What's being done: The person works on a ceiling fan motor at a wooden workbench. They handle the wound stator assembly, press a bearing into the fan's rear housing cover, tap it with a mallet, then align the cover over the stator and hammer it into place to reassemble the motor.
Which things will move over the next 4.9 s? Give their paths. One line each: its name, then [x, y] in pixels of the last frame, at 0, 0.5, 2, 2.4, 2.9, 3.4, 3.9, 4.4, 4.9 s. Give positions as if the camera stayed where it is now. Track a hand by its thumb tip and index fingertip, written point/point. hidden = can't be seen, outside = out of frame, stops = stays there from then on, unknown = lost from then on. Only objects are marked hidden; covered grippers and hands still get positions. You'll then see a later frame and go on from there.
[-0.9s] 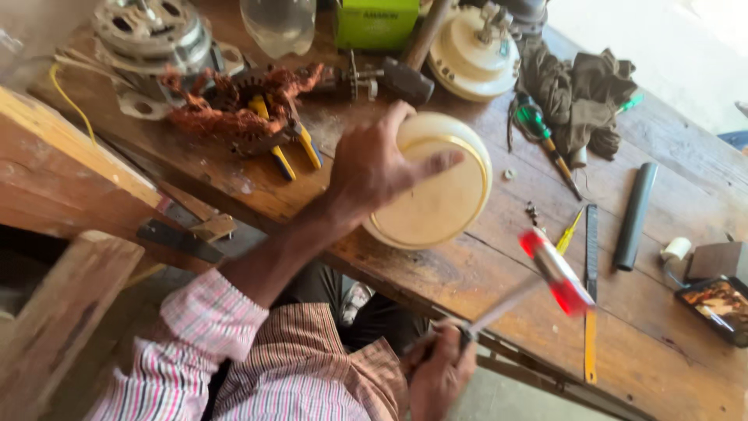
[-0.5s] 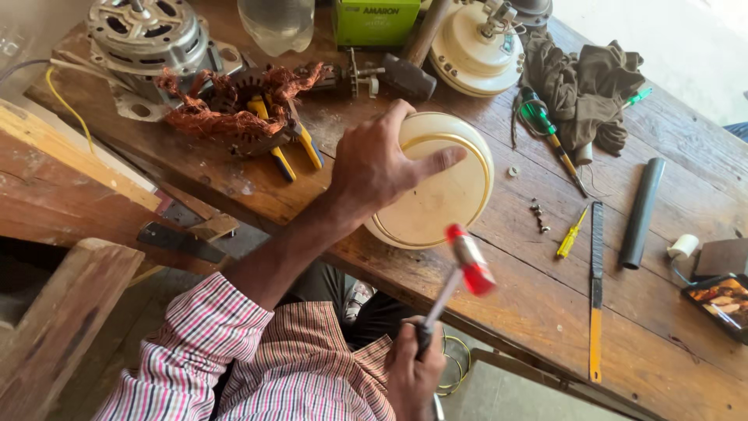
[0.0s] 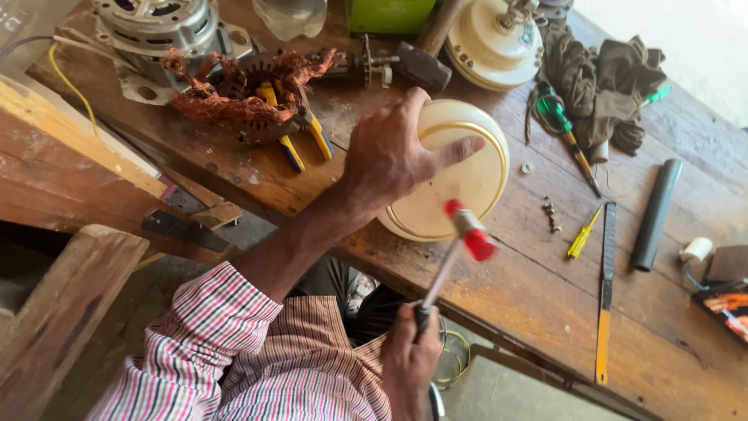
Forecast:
cream ceiling fan motor: [442, 171] [442, 167] [444, 158] [449, 169] [425, 228] [421, 208] stops
red-tipped mallet with black grip: [437, 284] [501, 366] [445, 265] [554, 318] [555, 325] [533, 299] [522, 291] [541, 295] [544, 288]
left hand: [478, 151]/[429, 118] [477, 144]/[427, 104] [472, 132]/[428, 98] [473, 199]/[436, 138] [412, 258]/[408, 251] [406, 246]/[405, 242] [405, 255]/[409, 254] [403, 253]/[402, 248] [407, 248]/[407, 240]
right hand: [409, 308]/[404, 315] [433, 317]/[424, 323] [410, 301]/[401, 316] [501, 329]/[489, 332] [513, 337]/[498, 338] [491, 329]/[495, 315] [488, 326]/[493, 306] [526, 321]/[549, 318] [466, 260]/[477, 215]

